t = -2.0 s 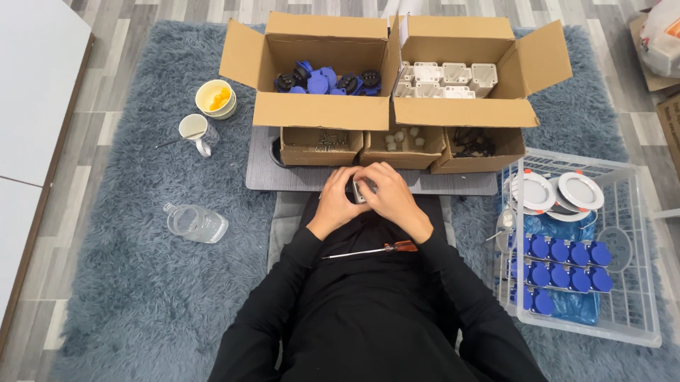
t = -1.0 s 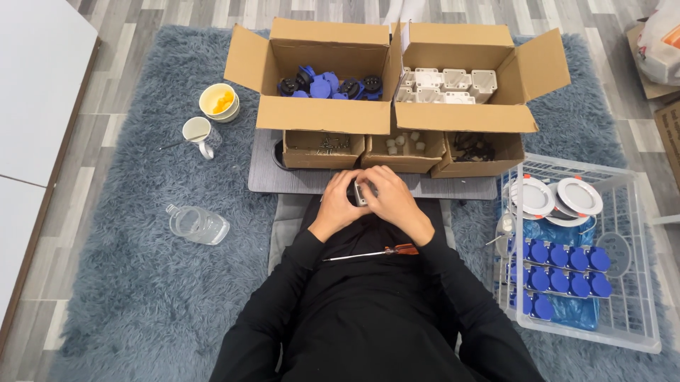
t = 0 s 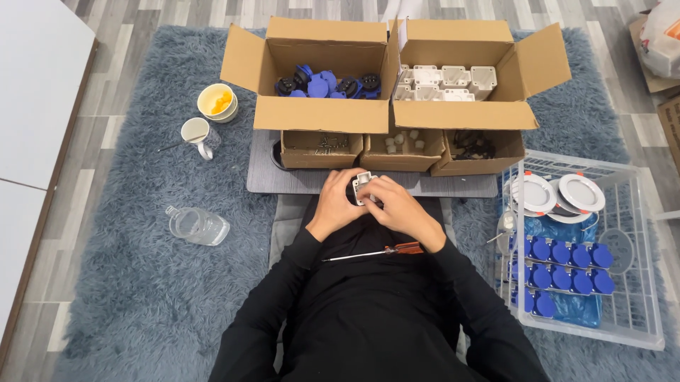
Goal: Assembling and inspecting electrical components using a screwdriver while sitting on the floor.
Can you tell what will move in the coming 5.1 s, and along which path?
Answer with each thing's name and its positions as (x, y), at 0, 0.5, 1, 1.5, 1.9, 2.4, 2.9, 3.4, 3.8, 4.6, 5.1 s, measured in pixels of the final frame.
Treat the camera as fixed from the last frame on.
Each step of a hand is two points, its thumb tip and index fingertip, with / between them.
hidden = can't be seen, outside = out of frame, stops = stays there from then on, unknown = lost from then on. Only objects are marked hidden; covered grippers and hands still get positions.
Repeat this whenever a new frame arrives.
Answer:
right hand: (365, 200)/(362, 199) (379, 191)/(373, 185) (386, 179)/(384, 174) (368, 191)/(364, 189) (365, 192)/(361, 191) stops

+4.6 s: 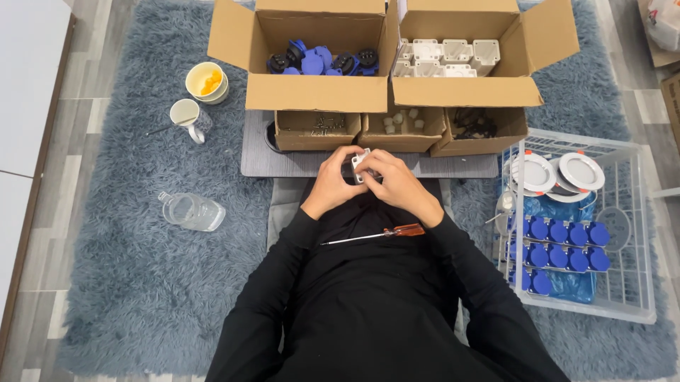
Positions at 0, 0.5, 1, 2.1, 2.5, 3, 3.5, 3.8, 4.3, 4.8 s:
right hand: (364, 174)/(360, 174) (364, 178)/(360, 177) (377, 166)/(371, 163) (375, 160)/(372, 156) (373, 164)/(370, 159) (373, 163)/(370, 159) (373, 161)/(370, 158) (375, 160)/(371, 156) (376, 162)/(372, 159) (356, 180)/(354, 178)

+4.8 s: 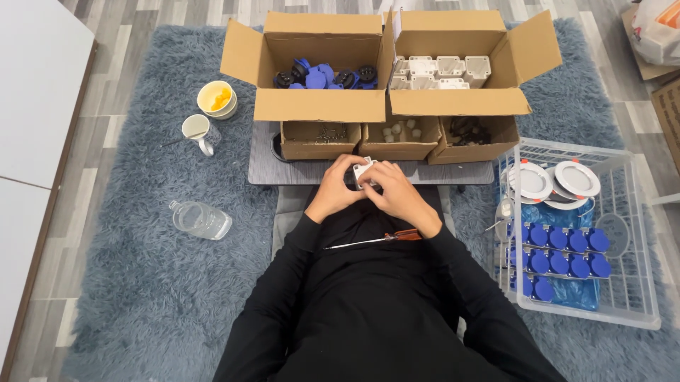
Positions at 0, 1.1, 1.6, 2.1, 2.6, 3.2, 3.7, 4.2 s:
white square plastic socket housing: (365, 173) (373, 192) (374, 191) (376, 193) (375, 197) (382, 195) (431, 169) (499, 47)
left hand: (370, 193)/(366, 163) (375, 205)/(372, 176) (366, 192)/(371, 172) (378, 215)/(373, 177) (367, 194)/(375, 179) (384, 215)/(384, 188) (407, 204)/(412, 187) (419, 212)/(426, 197)
right hand: (363, 185)/(361, 183) (391, 187)/(380, 175) (379, 212)/(383, 173) (384, 205)/(384, 174) (382, 213)/(377, 201) (393, 203)/(386, 184) (430, 186)/(438, 158) (499, 60)/(511, 30)

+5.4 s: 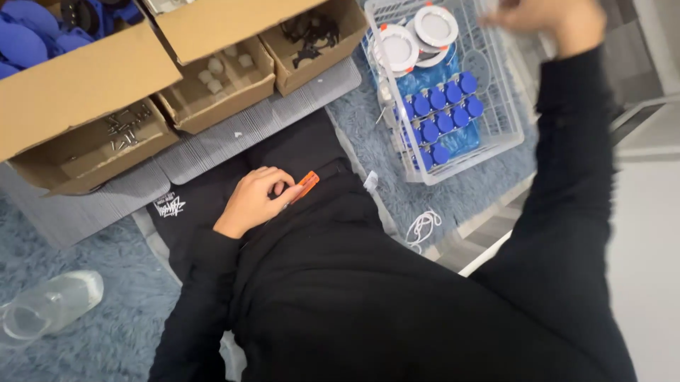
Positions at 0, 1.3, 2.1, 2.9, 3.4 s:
assembled white socket with blue cap: hidden (437, 85) (180, 186) (184, 175) (195, 175)
left hand: (297, 191)/(289, 189) (291, 208)/(286, 206) (193, 195)/(159, 172) (178, 172)/(168, 163) (171, 178)/(176, 164)

